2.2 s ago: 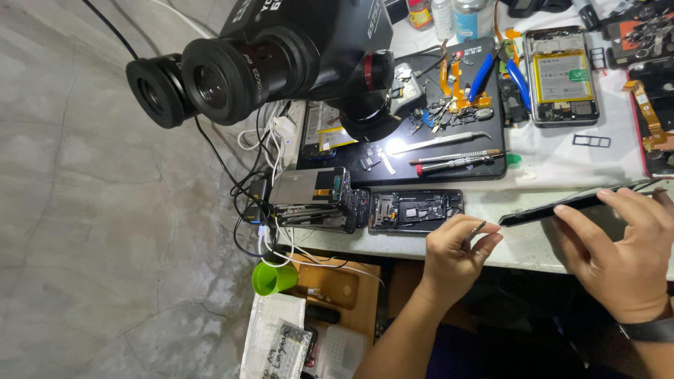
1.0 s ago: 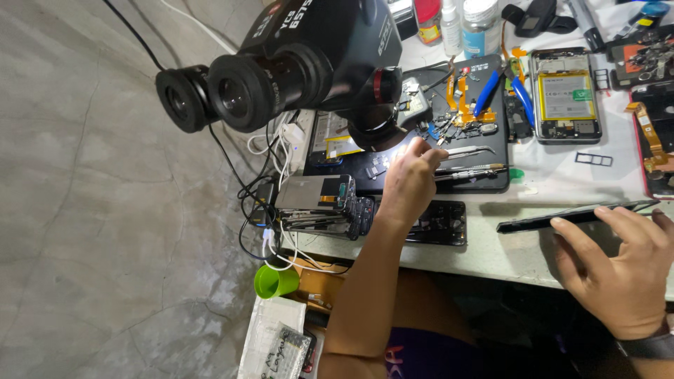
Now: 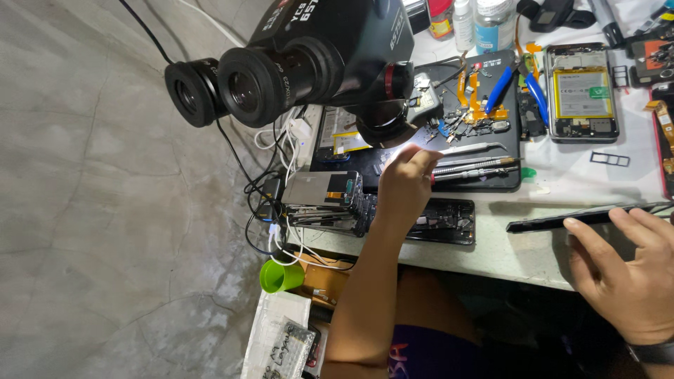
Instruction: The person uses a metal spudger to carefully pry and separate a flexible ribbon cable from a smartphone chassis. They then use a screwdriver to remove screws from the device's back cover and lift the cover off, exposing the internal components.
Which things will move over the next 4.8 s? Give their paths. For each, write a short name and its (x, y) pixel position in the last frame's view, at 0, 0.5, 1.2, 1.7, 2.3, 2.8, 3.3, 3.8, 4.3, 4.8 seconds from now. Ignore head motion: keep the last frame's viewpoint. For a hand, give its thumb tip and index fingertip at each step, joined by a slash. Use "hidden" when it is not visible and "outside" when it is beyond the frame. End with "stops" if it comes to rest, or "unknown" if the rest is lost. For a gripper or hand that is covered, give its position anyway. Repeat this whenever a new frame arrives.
knurled metal spudger: (474, 166) (474, 166) (474, 166) (491, 175) (510, 144) (498, 154) (520, 158) (564, 140) (521, 141) (514, 148)
red-capped precision screwdriver: (471, 175) (471, 175) (478, 181) (488, 183) (514, 145) (503, 156) (546, 162) (580, 148) (573, 160) (573, 160)
slim metal pry blade: (470, 159) (470, 159) (470, 159) (478, 166) (478, 158) (477, 147) stops
left hand: (435, 162)/(438, 156) (429, 169)/(429, 164) (448, 183)/(448, 180) (457, 180)/(463, 177) (492, 159)/(489, 150) (474, 170)/(469, 161) (523, 174)/(518, 164) (552, 160)/(548, 151) (483, 152)/(487, 143) (488, 152)/(489, 150)

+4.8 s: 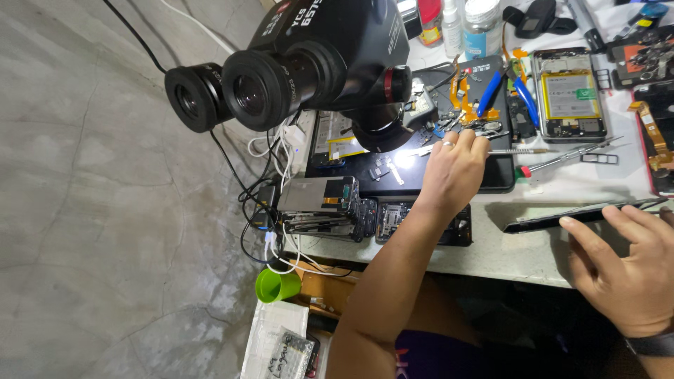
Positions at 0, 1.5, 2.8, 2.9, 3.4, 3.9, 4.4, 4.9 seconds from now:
smartphone with loose screen panel: (581, 216) (574, 219) (588, 220) (590, 208) (597, 210) (578, 224) (573, 226) (571, 230)
knurled metal spudger: (508, 152) (468, 226) (584, 166) (542, 196) (487, 204) (503, 275) (497, 270) (475, 224)
left hand: (480, 155)/(482, 153) (481, 224)/(479, 227) (581, 186)/(574, 170) (539, 191)/(539, 181) (521, 209)/(516, 191) (553, 253)/(538, 243) (550, 255)/(531, 257) (534, 236)/(520, 234)
right hand: (577, 245)/(568, 220) (572, 251)/(563, 230) (539, 225)/(599, 179) (549, 215)/(617, 178) (554, 222)/(620, 192) (543, 246)/(593, 220) (542, 251)/(580, 225) (533, 255)/(579, 226)

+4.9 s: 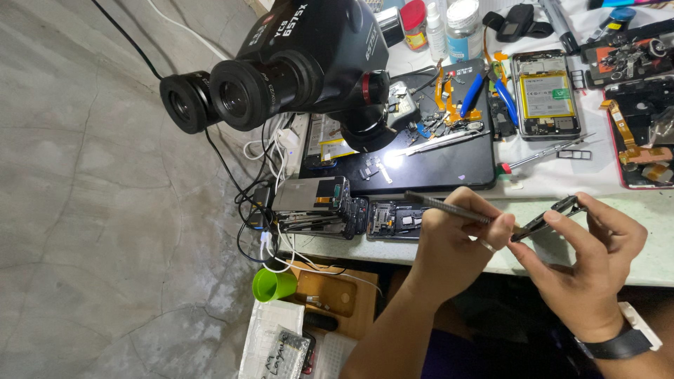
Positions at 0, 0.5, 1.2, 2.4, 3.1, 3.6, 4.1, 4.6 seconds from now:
smartphone with loose screen panel: (548, 217) (565, 215) (575, 218) (570, 194) (567, 193) (577, 201) (582, 206) (572, 200)
knurled metal spudger: (455, 211) (459, 274) (495, 299) (487, 248) (468, 198) (483, 244) (482, 234) (490, 261)
left hand: (509, 220)/(497, 220) (512, 247)/(498, 244) (545, 261)/(531, 252) (537, 227)/(522, 219) (519, 200)/(508, 208) (533, 231)/(520, 225) (537, 229)/(522, 229) (535, 239)/(519, 231)
right hand: (514, 242)/(553, 212) (534, 235)/(581, 220) (542, 240)/(589, 223) (547, 221)/(584, 201) (541, 218)/(584, 196) (546, 227)/(599, 199) (562, 228)/(604, 212) (552, 217)/(595, 201)

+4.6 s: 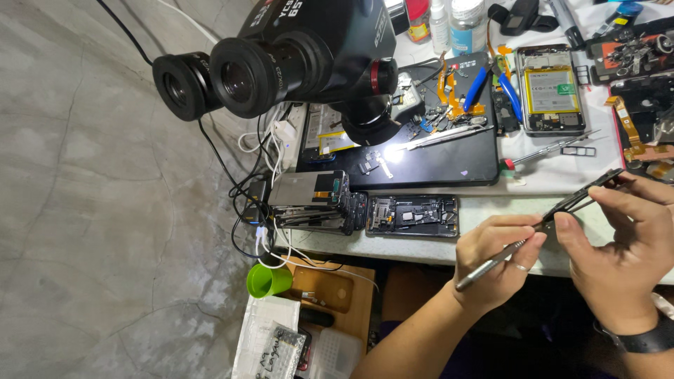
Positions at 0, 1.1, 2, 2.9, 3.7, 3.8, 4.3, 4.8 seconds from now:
smartphone with loose screen panel: (579, 198) (578, 193) (598, 196) (575, 206) (580, 202) (581, 202) (580, 205) (577, 209)
knurled metal spudger: (495, 260) (484, 243) (492, 248) (454, 224) (461, 225) (465, 229) (463, 232) (451, 223)
left hand: (542, 237)/(526, 229) (529, 229)/(521, 226) (536, 233)/(522, 225) (492, 213)/(484, 206) (496, 212)/(489, 208) (500, 215)/(492, 211) (498, 217)/(490, 214) (488, 214)/(481, 209)
right hand: (558, 215)/(604, 199) (545, 215)/(599, 193) (613, 195)/(654, 172) (652, 198)/(640, 164) (654, 187)/(628, 155) (646, 189)/(634, 154) outside/(628, 166) outside/(627, 170)

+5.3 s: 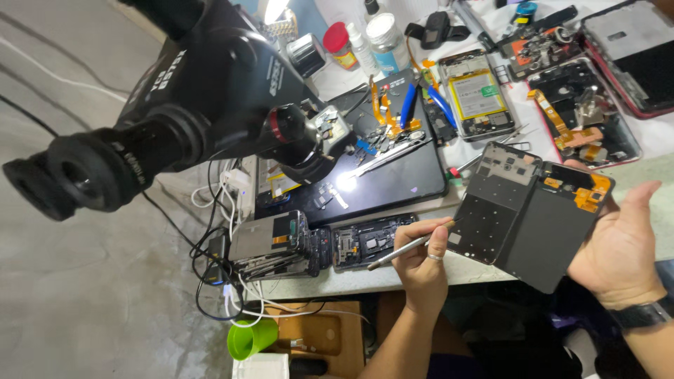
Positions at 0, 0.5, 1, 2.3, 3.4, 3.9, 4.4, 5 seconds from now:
smartphone with loose screen panel: (523, 215) (523, 213) (522, 208) (519, 208) (542, 205) (541, 207) (538, 213) (531, 211)
knurled metal spudger: (406, 248) (413, 246) (410, 245) (414, 246) (525, 357) (412, 176) (413, 167) (405, 170)
left hand: (443, 231)/(433, 226) (446, 232)/(437, 228) (443, 228)/(433, 224) (444, 229)/(435, 225) (545, 320)/(558, 317) (393, 191)/(393, 173) (392, 182)/(393, 174) (543, 286)/(488, 213)
right hand: (658, 175)/(567, 168) (608, 165)/(564, 167) (582, 182)/(556, 172) (559, 190)/(550, 180) (627, 161)/(527, 158) (627, 156)/(530, 157) (617, 155)/(526, 157) (599, 173)/(531, 162)

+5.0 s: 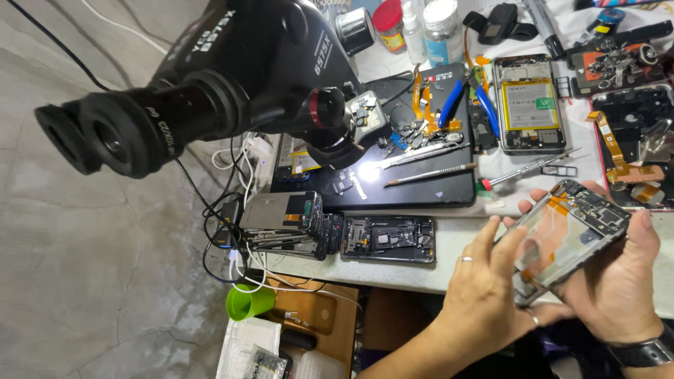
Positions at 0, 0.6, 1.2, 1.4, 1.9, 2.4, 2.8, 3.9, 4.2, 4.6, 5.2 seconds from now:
smartphone with loose screen panel: (560, 238) (541, 255) (546, 262) (546, 262) (547, 265) (546, 265) (546, 269) (549, 268) (546, 269) stops
left hand: (557, 317)/(513, 232) (496, 291)/(520, 240) (500, 293)/(527, 249) (501, 294)/(526, 249) (502, 297)/(527, 251) (502, 298)/(528, 252) (521, 304)/(529, 256) (551, 307)/(592, 253) (552, 305)/(592, 253) (554, 301)/(592, 251) (543, 284)/(584, 250)
right hand: (648, 211)/(571, 186) (599, 219)/(557, 215) (604, 244)/(591, 229) (603, 243)/(597, 229) (592, 244)/(595, 236) (593, 236)/(597, 232) (594, 240)/(592, 244) (588, 241)/(586, 245) (589, 242)/(583, 244) (588, 239)/(582, 241) (583, 236)/(581, 238)

